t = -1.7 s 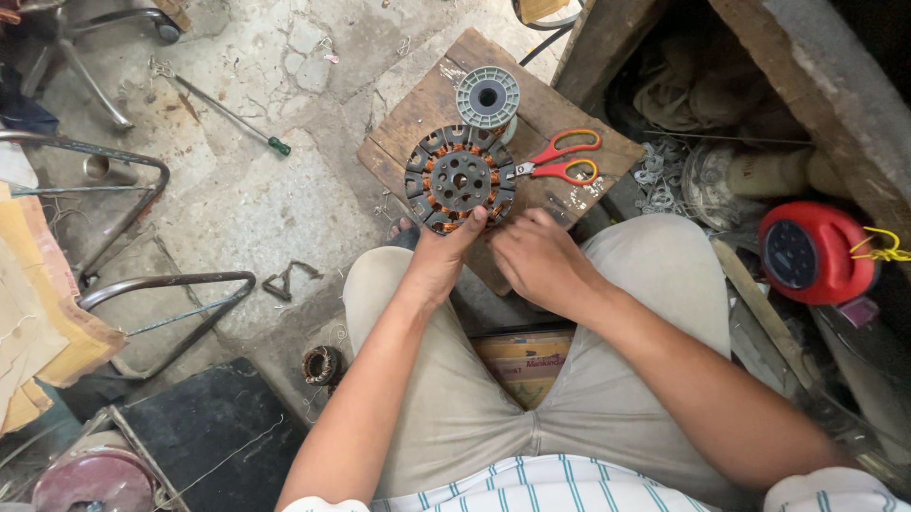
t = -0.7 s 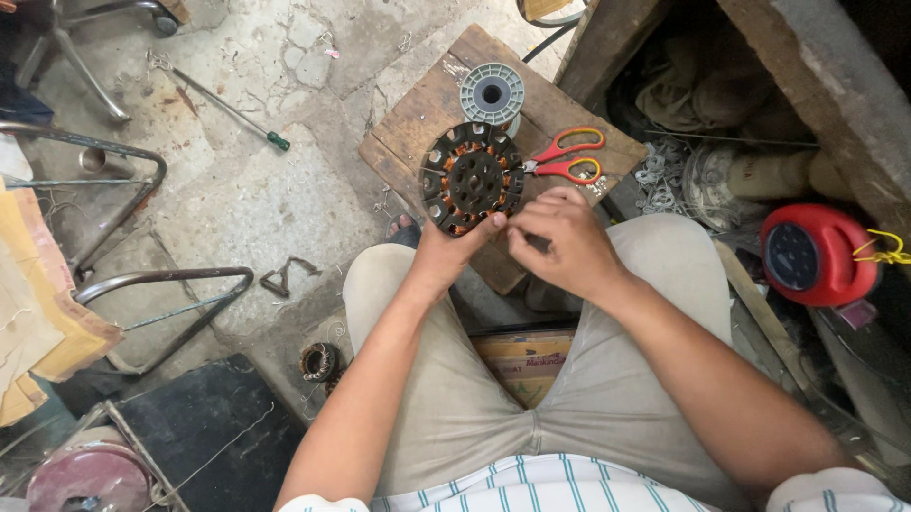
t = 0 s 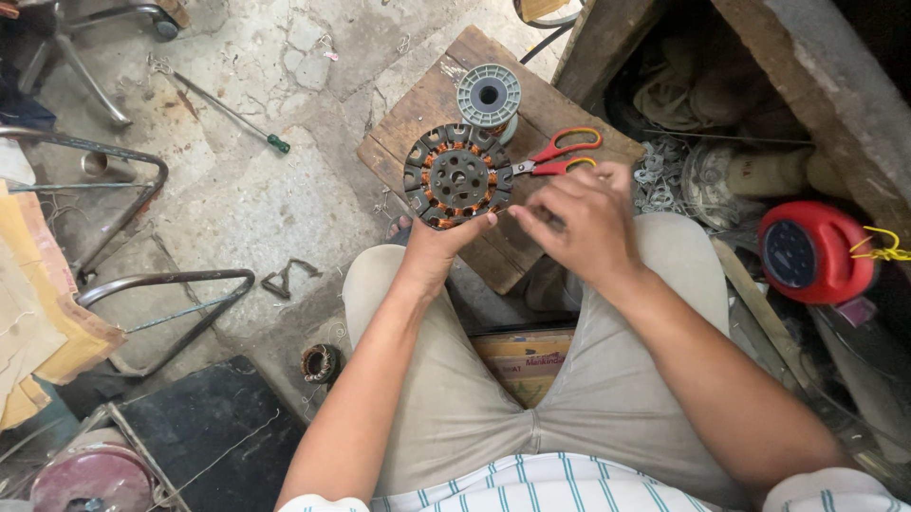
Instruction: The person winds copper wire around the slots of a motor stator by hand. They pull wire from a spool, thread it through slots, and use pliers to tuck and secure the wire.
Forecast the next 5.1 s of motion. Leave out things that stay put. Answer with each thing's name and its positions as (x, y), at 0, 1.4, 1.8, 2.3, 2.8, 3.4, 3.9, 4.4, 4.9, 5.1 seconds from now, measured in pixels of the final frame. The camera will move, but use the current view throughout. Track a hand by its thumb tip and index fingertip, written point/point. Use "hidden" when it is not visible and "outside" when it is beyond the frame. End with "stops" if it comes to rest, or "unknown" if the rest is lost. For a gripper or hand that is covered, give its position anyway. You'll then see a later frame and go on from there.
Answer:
round motor stator with copper windings: (458, 178) (448, 175) (461, 177) (418, 168) (442, 171) (445, 170) (463, 176) (456, 176) (454, 174) (448, 170)
thin copper wire strand: (507, 209) (502, 216) (498, 221) (466, 203) (483, 213) (488, 213) (505, 200) (503, 201) (526, 121) (528, 115)
left hand: (491, 220)/(480, 188) (478, 215)/(470, 183) (481, 215)/(478, 181) (451, 197)/(448, 178) (468, 200)/(462, 182) (465, 200)/(466, 179) (496, 221)/(489, 196) (487, 218)/(479, 192) (488, 215)/(478, 182) (480, 212)/(470, 174)
right hand: (515, 213)/(536, 212) (510, 222)/(520, 218) (498, 234)/(503, 225) (482, 255)/(472, 211) (505, 230)/(489, 216) (504, 225)/(497, 213) (513, 209)/(517, 194) (513, 209)/(517, 196) (525, 116)/(540, 108) (504, 75)/(511, 69)

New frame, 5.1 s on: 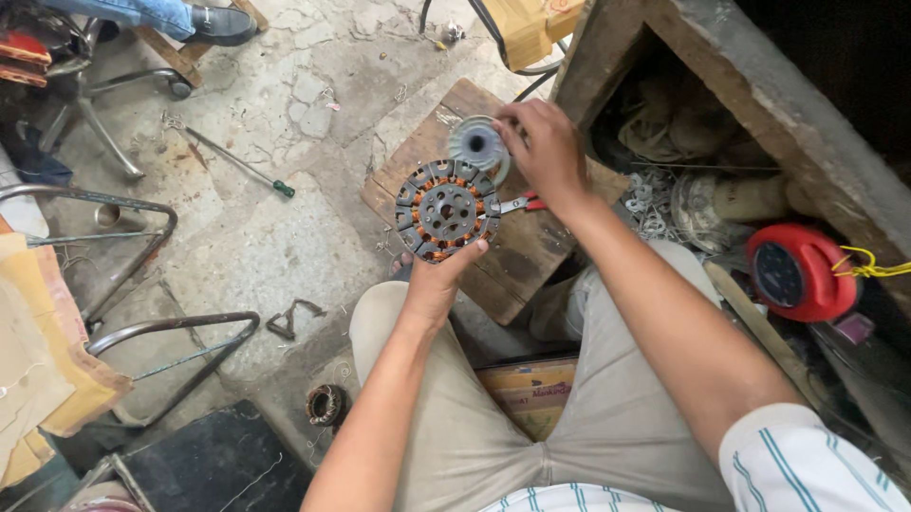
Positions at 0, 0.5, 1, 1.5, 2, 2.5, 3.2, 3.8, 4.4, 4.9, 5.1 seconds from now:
round motor stator with copper windings: (448, 210) (436, 209) (423, 205) (434, 205) stops
grey spool of copper wire: (477, 146) (468, 135) (443, 138) (443, 138) (482, 133) stops
thin copper wire strand: (520, 158) (523, 145) (526, 132) (534, 128) (542, 125) (548, 122) (525, 138) (528, 135) (515, 141) (519, 130) (591, 129)
left hand: (480, 248)/(469, 213) (468, 242)/(459, 213) (453, 237)/(443, 208) (459, 247)/(453, 214) stops
right hand: (497, 124)/(503, 118) (475, 136)/(475, 127) (518, 128)/(526, 125) (498, 80)/(485, 79) (497, 118)/(498, 113) (554, 103)/(534, 118) (525, 130)/(524, 141) (523, 144)/(545, 59) (511, 158)/(516, 117) (523, 134)/(519, 109) (508, 179)/(523, 111)

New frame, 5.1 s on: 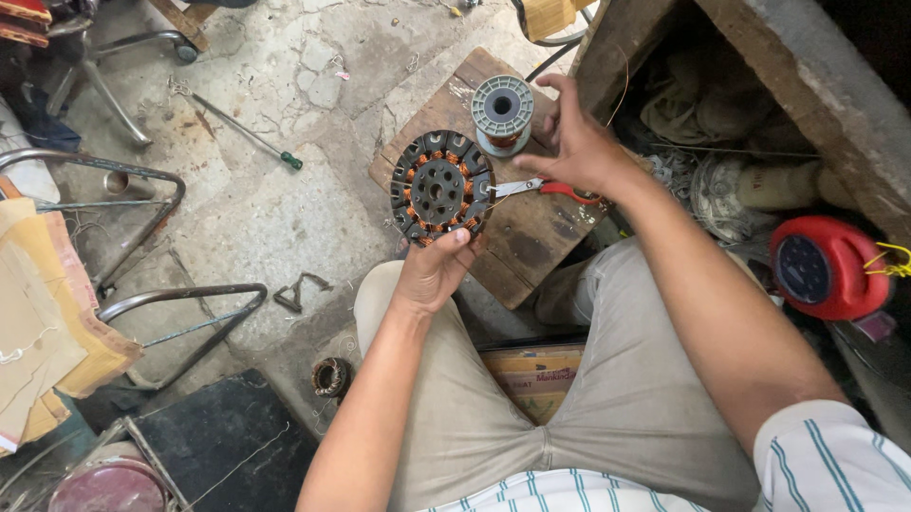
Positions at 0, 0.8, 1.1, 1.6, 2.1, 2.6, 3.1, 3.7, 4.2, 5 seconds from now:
thin copper wire strand: (615, 108) (503, 111) (594, 81) (621, 136) (625, 139) (609, 143) (590, 140) (618, 60) (626, 143) (563, 83)
right hand: (522, 159)/(543, 87) (513, 115)/(499, 115) (596, 62)/(581, 73) (525, 160)/(558, 80) (528, 137)/(541, 108) (543, 121)/(543, 104) (533, 97)/(533, 86) (620, 52)/(635, 26) (511, 153)/(528, 107) (551, 83)/(556, 76)

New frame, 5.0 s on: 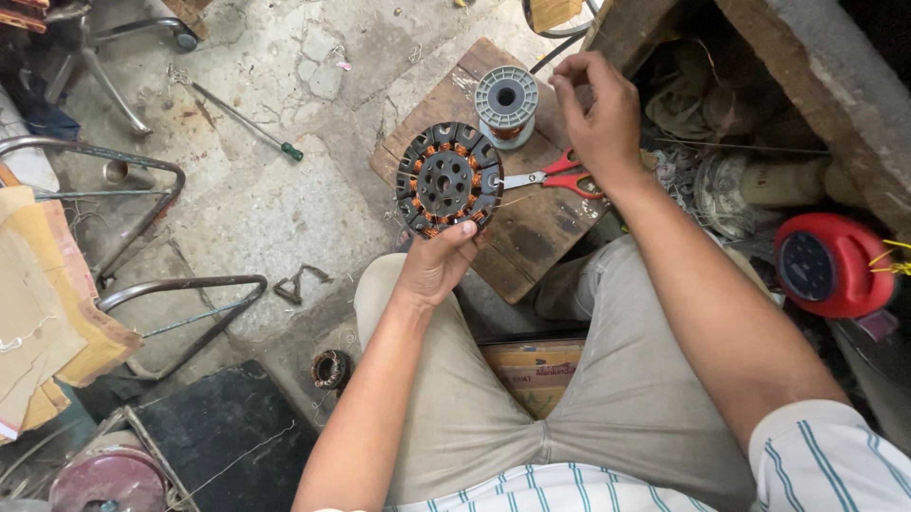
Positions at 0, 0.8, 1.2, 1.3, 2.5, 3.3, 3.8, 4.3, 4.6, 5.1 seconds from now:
round motor stator with copper windings: (448, 181) (449, 180) (449, 180) (448, 180) (450, 180) (452, 182) (453, 180) (447, 187) (466, 190) (473, 193)
thin copper wire strand: (567, 80) (655, 143) (682, 161) (646, 149) (613, 173) (649, 147) (640, 176) (572, 204) (525, 224) (540, 235)
left hand: (469, 229)/(470, 197) (469, 228)/(469, 193) (468, 227)/(471, 193) (469, 227)/(470, 193) (469, 227)/(470, 193) (472, 229)/(474, 193) (471, 227)/(473, 193) (474, 229)/(471, 195) (494, 238)/(489, 205) (503, 239)/(497, 211)
right hand: (554, 79)/(560, 72) (579, 58)/(582, 43) (517, 143)/(517, 114) (520, 136)/(519, 112) (532, 90)/(529, 83) (626, 49)/(618, 56) (595, 60)/(632, 9) (524, 256)/(516, 220) (545, 249)/(550, 227) (547, 240)/(555, 238)

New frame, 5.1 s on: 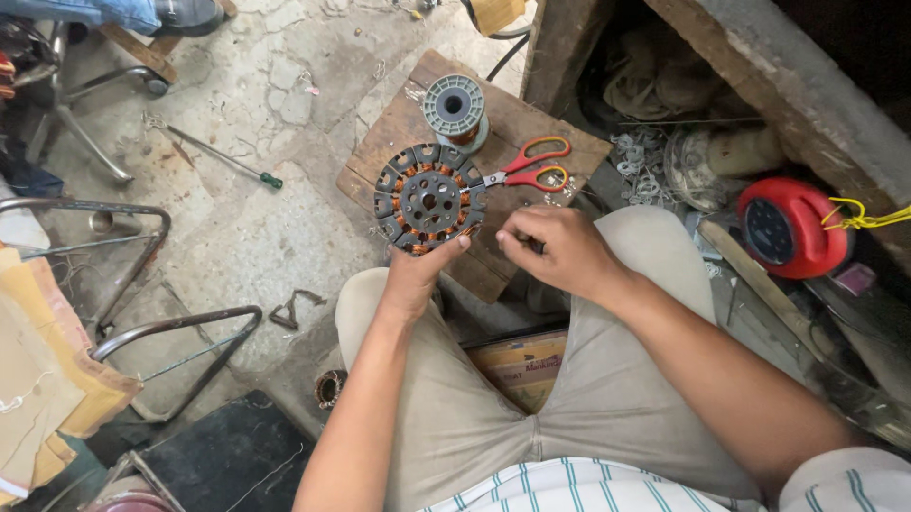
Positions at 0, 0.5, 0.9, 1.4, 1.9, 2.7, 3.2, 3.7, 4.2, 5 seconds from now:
round motor stator with copper windings: (430, 201) (434, 200) (437, 198) (433, 196) (433, 197) (424, 196) (415, 194) (450, 202) (449, 203) (439, 199)
thin copper wire strand: (495, 235) (492, 235) (474, 245) (468, 244) (469, 240) (475, 214) (474, 232) (487, 251) (478, 254) (472, 248)
left hand: (464, 242)/(456, 215) (467, 246)/(460, 216) (450, 231)/(455, 210) (456, 235)/(457, 222) (459, 237)/(457, 226) (461, 238)/(454, 214) (449, 230)/(446, 212) (460, 235)/(468, 215) stops
right hand: (502, 239)/(511, 235) (494, 240)/(512, 240) (473, 253)/(477, 254) (474, 261)/(481, 258) (477, 244)/(469, 252) (491, 221)/(466, 231) (478, 236)/(484, 250) (486, 254)/(495, 261) (481, 269)/(489, 268) (475, 262)/(477, 265)

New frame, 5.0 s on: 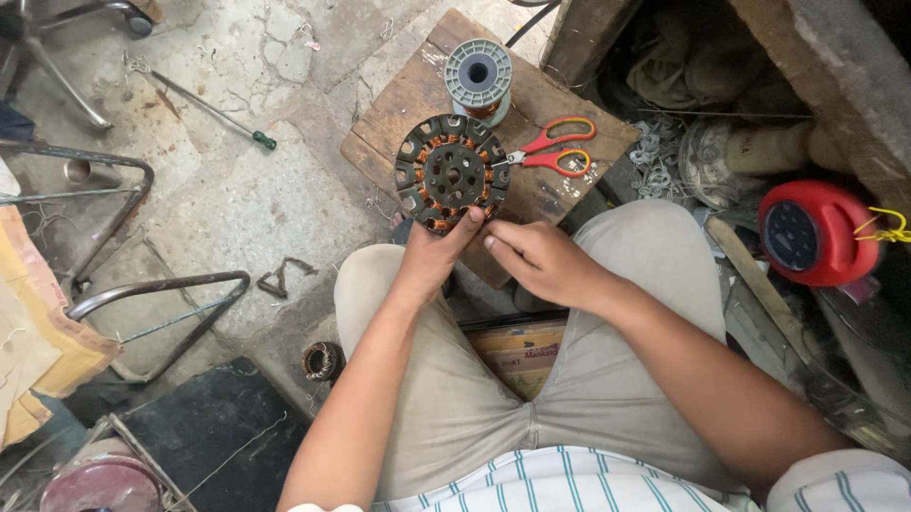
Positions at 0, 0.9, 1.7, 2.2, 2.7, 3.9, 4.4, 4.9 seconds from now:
thin copper wire strand: (487, 230) (504, 204) (498, 207) (493, 214) (488, 220) (487, 223) (502, 202) (501, 209)
left hand: (476, 213)/(475, 201) (481, 225)/(475, 203) (475, 221)/(471, 199) (475, 221)/(473, 200) (463, 209)/(470, 191) (469, 206)/(468, 191) (482, 217)/(478, 194) (488, 233)/(482, 206)
right hand: (490, 245)/(491, 248) (509, 203)/(504, 223) (503, 209)/(501, 238) (498, 214)/(490, 238) (488, 224)/(479, 234) (495, 228)/(480, 234) (511, 204)/(512, 207) (502, 212)/(510, 221)

